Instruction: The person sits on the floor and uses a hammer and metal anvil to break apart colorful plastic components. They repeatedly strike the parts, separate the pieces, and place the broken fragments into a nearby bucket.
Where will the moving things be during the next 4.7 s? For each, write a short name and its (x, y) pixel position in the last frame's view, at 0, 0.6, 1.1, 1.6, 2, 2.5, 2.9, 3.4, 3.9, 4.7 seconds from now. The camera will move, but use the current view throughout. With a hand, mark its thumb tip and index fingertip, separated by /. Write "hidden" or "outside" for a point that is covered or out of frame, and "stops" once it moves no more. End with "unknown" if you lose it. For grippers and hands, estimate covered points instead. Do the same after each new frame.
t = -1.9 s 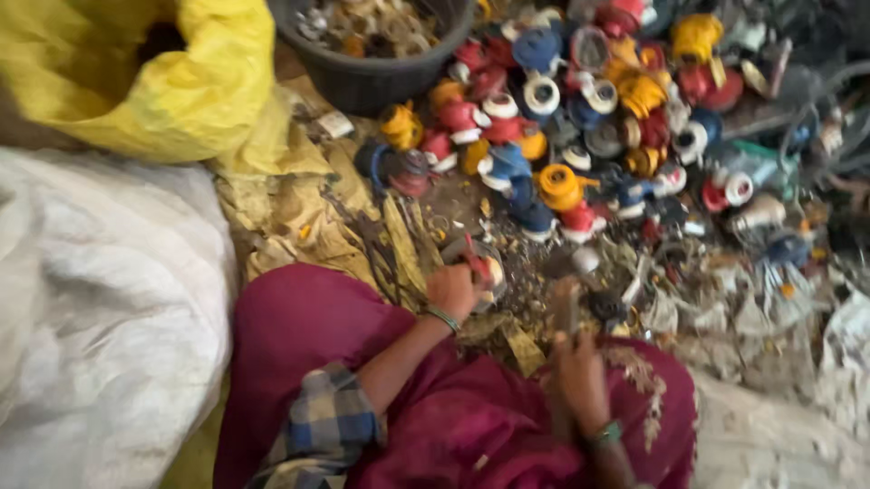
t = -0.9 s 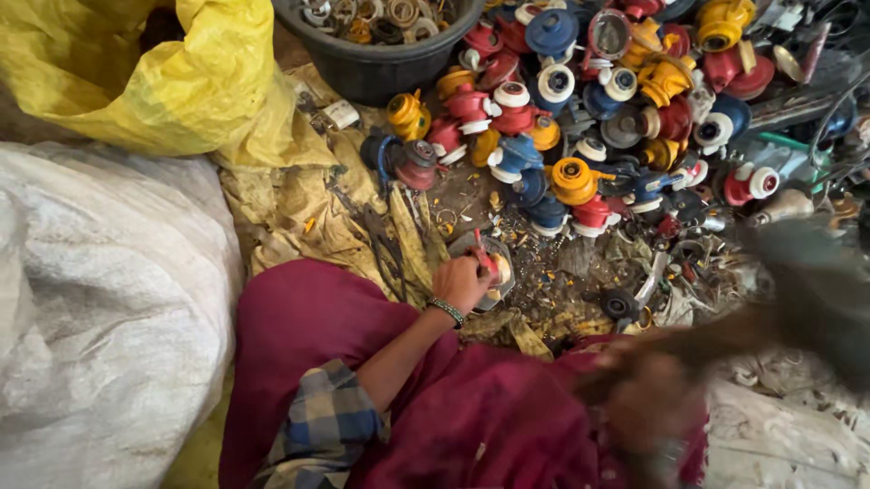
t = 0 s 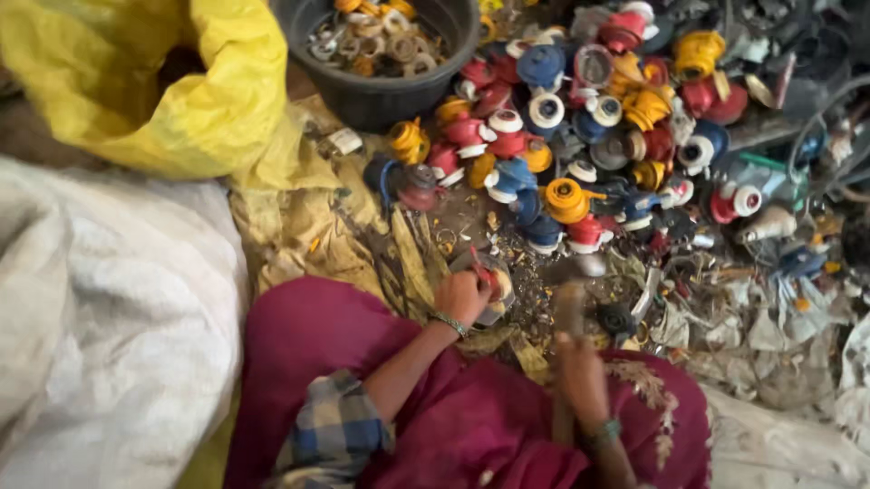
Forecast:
hammer with wooden handle: (570, 326) (543, 317) (763, 359) (702, 316) (546, 316) (566, 353) (557, 346) (553, 351) (566, 367) (566, 367)
metal pincers: (382, 265) (382, 265) (382, 265) (382, 265) (382, 265) hidden hidden hidden (487, 321) (475, 324)
left hand: (491, 275)/(475, 288) (498, 280)/(486, 281) (492, 283)/(479, 283) (497, 285)/(479, 285) (497, 283)/(477, 286) (460, 245)/(432, 259) (374, 238)/(368, 239) (379, 228)/(371, 234) (444, 307)/(443, 319) (449, 318)/(440, 338)
right hand: (555, 338)/(562, 337) (568, 332)/(578, 331) (659, 344)/(661, 334) (686, 336)/(667, 340) (550, 333)/(557, 332) (569, 347)/(560, 360) (560, 343)/(548, 359) (541, 351)/(556, 339) (479, 352)/(462, 341) (467, 337)/(453, 336)

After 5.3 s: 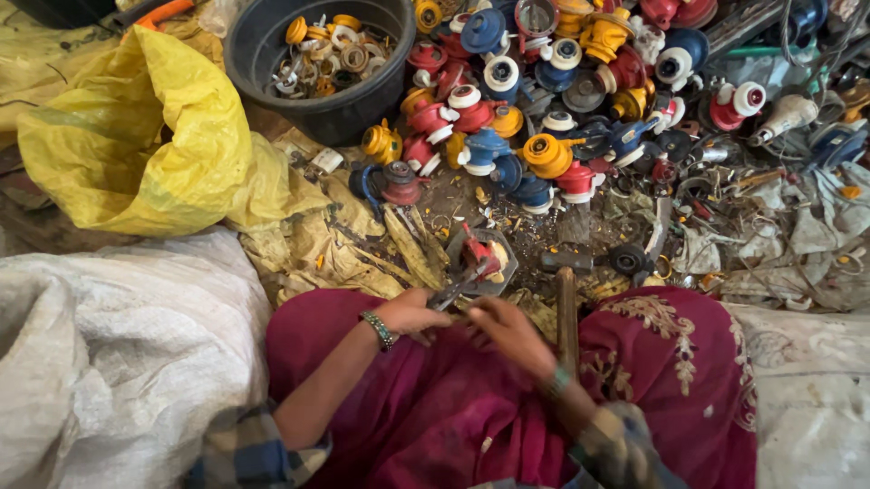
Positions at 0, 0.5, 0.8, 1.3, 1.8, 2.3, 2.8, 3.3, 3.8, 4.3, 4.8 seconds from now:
hammer with wooden handle: (567, 312) (556, 313) (553, 302) (549, 282) (718, 243) (594, 236) (536, 282) (552, 315) (552, 320) (545, 318) (543, 324)
red gas regulator: (480, 255) (478, 252) (481, 246) (485, 247) (479, 245) (484, 240) (486, 248) (492, 254) (496, 161) (456, 207) (499, 249)
metal pincers: (455, 288) (456, 278) (455, 272) (456, 274) (451, 272) (454, 271) (456, 283) (448, 291) (429, 211) (428, 227) (445, 267)
left hand: (454, 320)/(446, 318) (449, 295)/(439, 299) (444, 290)/(440, 288) (451, 289)/(449, 288) (444, 290)/(441, 293) (445, 289)/(442, 292) (440, 291)/(439, 296) (423, 309)/(414, 307) (396, 210)/(379, 223) (404, 233)/(400, 233) (413, 263)/(396, 265)
right hand: (478, 311)/(474, 306) (560, 300)/(552, 304) (542, 318)/(546, 306) (533, 293)/(549, 277) (645, 255)/(649, 250) (585, 271)/(600, 268) (535, 290)/(548, 290) (555, 305)/(565, 298) (546, 317)/(565, 296) (540, 316)/(555, 294) (528, 234)/(520, 228)

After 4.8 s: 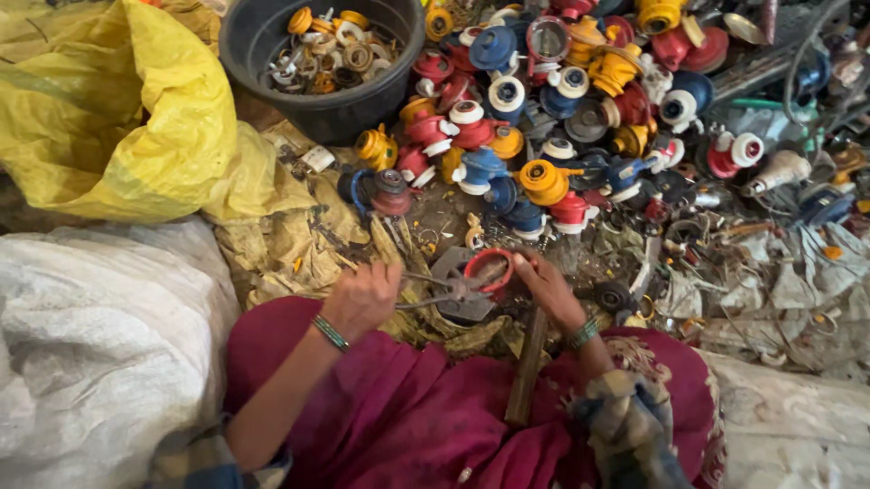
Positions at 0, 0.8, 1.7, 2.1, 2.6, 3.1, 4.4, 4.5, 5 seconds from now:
red gas regulator: (489, 269) (501, 262) (518, 253) (480, 240) (486, 242) (503, 276) (497, 268) (493, 277) (458, 269)
metal pincers: (435, 289) (443, 276) (398, 256) (391, 267) stops
left hand: (402, 278)/(384, 278) (408, 294)/(395, 294) (385, 284)/(383, 275) (403, 293)/(393, 281) (405, 293)/(393, 280) (473, 255)/(498, 267) (442, 232)/(460, 231) (445, 230)/(462, 228) (421, 243)/(434, 255)
right hand: (520, 258)/(512, 250) (538, 254)/(521, 249) (544, 254)/(529, 241) (485, 253)/(464, 248) (500, 254)/(495, 236) (527, 274)/(514, 267) (522, 275)/(510, 257) (516, 280)/(503, 263) (529, 289)/(527, 273)

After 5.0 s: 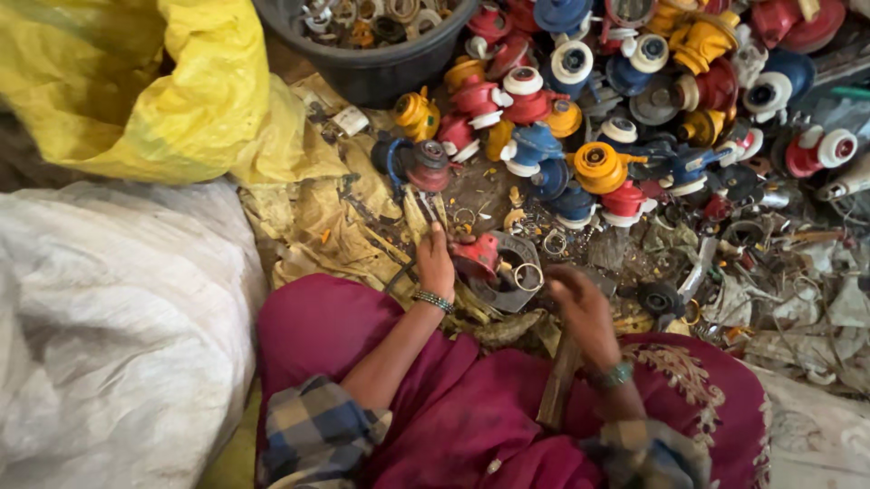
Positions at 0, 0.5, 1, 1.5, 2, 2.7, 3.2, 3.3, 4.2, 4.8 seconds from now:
hammer with wooden handle: (567, 353) (562, 335) (576, 336) (549, 337) (506, 327) (568, 354) (570, 318) (562, 325) (625, 328) (583, 341)
red gas regulator: (476, 255) (461, 267) (455, 272) (471, 272) (478, 266) (480, 265) (475, 264) (474, 265) (471, 273) (476, 239)
left hand: (437, 226)/(451, 238) (469, 261)/(453, 249) (438, 280)/(431, 278) (452, 274)/(449, 279) (462, 273)/(463, 277) (464, 270)/(464, 273) (458, 273)/(458, 276) (458, 273)/(458, 275) (451, 276)/(449, 280) (476, 250)/(471, 224)
right hand: (553, 286)/(552, 267) (568, 338)/(561, 312) (568, 312)/(559, 314) (534, 363)/(560, 330) (510, 362)/(528, 331) (553, 370)/(573, 344) (575, 338)/(587, 318) (570, 348)/(579, 326) (621, 347)/(636, 324) (599, 327)/(589, 315)

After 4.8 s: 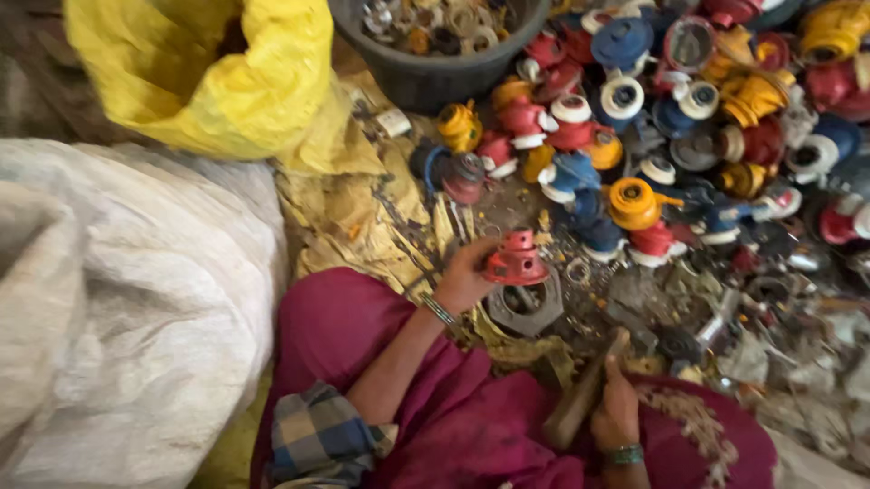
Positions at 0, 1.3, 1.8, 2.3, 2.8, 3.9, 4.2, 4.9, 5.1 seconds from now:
hammer with wooden handle: (598, 378) (572, 395) (576, 374) stops
red gas regulator: (515, 261) (192, 36) hidden hidden hidden hidden hidden hidden hidden
left hand: (513, 270)/(512, 246) (201, 59)/(205, 64) (444, 199)/(431, 191) (464, 278)/(457, 264) (467, 273)/(463, 256) (473, 251)/(471, 244) (479, 256)/(472, 240) (475, 252)/(471, 236) (475, 248)/(471, 233)
right hand: (613, 368)/(604, 356) (537, 322)/(535, 298) (598, 346)/(607, 335) (615, 345)/(633, 335) (578, 291)/(572, 260) (579, 211)/(579, 204) (553, 259)/(557, 239) outside (613, 92)/(597, 68)

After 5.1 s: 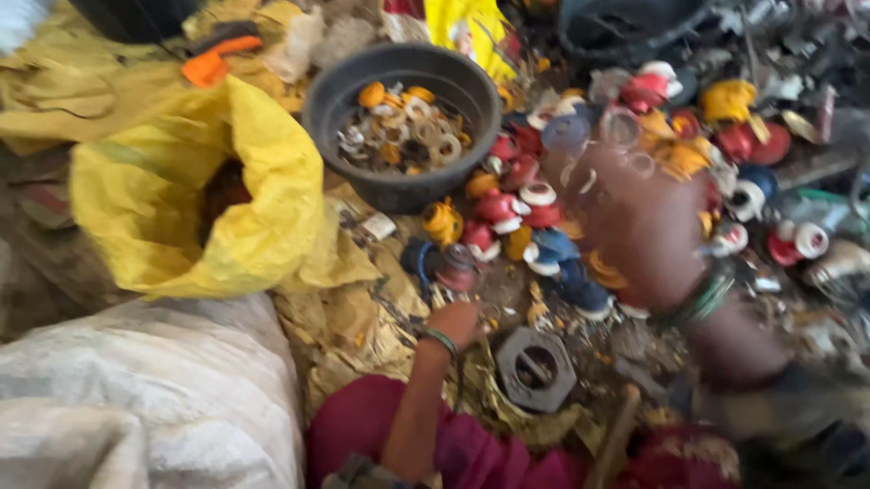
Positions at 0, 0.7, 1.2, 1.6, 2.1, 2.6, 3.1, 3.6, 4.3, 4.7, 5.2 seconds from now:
hammer with wooden handle: (618, 432) (618, 432) (618, 432) (618, 432) (618, 432) (618, 432) (618, 432) (618, 432) (615, 452) (614, 452) (617, 458)
left hand: (483, 329)/(476, 313) (463, 343)/(458, 326) (459, 342)/(452, 323) (461, 341)/(454, 321) (457, 338)/(451, 319) (470, 334)/(455, 325) (476, 334)/(465, 319) (464, 345)/(454, 330) (475, 351)/(471, 338) (490, 356)/(487, 335) (493, 357)/(491, 336)
right hand: (585, 191)/(566, 174) (819, 337)/(821, 332) (767, 384)/(774, 391) (721, 403)/(750, 411) (750, 398)/(756, 397) (615, 380)/(612, 364) (748, 61)/(754, 36) (650, 385)/(653, 369) (642, 392)/(644, 372) (627, 394)/(631, 370) (619, 396)/(622, 373)

